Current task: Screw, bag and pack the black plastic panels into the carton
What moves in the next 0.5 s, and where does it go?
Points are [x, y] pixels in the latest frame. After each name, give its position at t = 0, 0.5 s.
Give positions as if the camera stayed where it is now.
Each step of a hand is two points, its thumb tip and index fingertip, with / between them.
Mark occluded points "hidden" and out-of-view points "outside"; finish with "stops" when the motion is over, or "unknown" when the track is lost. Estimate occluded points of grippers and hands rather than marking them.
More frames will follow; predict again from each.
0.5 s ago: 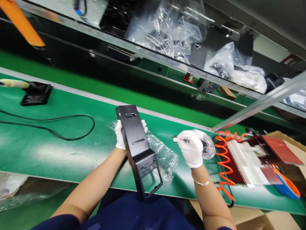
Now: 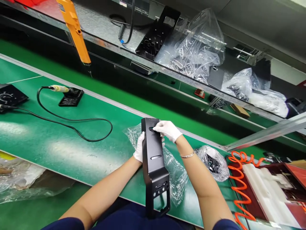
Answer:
right hand: [151, 128]/[157, 130] [154, 123]/[156, 121]

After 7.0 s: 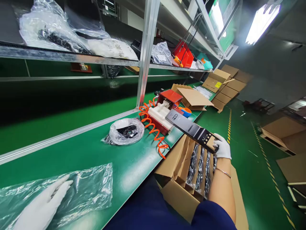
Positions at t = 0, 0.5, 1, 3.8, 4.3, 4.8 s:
long black plastic panel: [192, 130] [155, 165] [20, 151] [83, 173] [114, 156] [109, 176]
left hand: [66, 182]/[69, 180] [84, 190]/[97, 166] [52, 186]/[39, 188] [85, 175]/[67, 180] outside/[32, 190] outside/[7, 216]
right hand: [214, 138]/[214, 135] [180, 126]/[178, 118] [85, 159]/[90, 129] [131, 140]/[133, 132] [149, 133]/[153, 132] [157, 135]/[152, 130]

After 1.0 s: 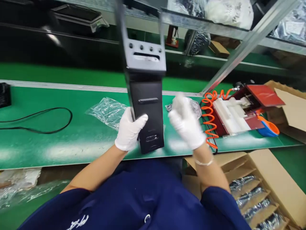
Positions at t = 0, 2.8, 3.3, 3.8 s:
long black plastic panel: [146, 86] [157, 120] [173, 123] [166, 134]
left hand: [149, 116]/[141, 113] [156, 122]/[147, 118] [126, 107]/[132, 113] [124, 116]/[126, 117]
right hand: [168, 111]/[175, 92] [197, 118]/[202, 113] [211, 123]/[213, 125] [218, 131]/[213, 123]

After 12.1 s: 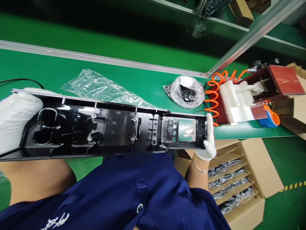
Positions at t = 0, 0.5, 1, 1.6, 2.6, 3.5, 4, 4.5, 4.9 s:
long black plastic panel: [122, 130] [162, 128] [172, 127] [180, 126] [167, 124] [166, 113] [157, 114] [152, 112] [144, 100]
long clear plastic bag: [108, 91] [108, 91] [100, 94] [93, 93] [84, 86] [97, 75] [103, 74] [109, 85] [124, 85]
right hand: [202, 140]/[204, 114] [220, 131]/[220, 119] unknown

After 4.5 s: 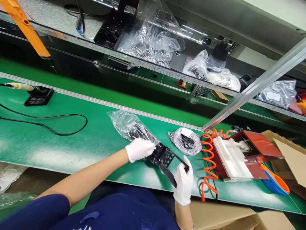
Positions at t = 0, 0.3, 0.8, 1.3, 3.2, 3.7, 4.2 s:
long black plastic panel: [157, 152] [153, 141] [147, 139] [144, 139] [226, 181] outside outside
long clear plastic bag: [132, 127] [142, 129] [140, 130] [141, 136] [226, 172] outside outside
left hand: [151, 145]/[147, 149] [161, 152]/[155, 155] [163, 148]/[159, 151] [161, 164]/[160, 167] outside outside outside
right hand: [181, 163]/[184, 158] [174, 158]/[179, 154] [167, 156]/[172, 152] [158, 145]/[157, 151] outside outside outside

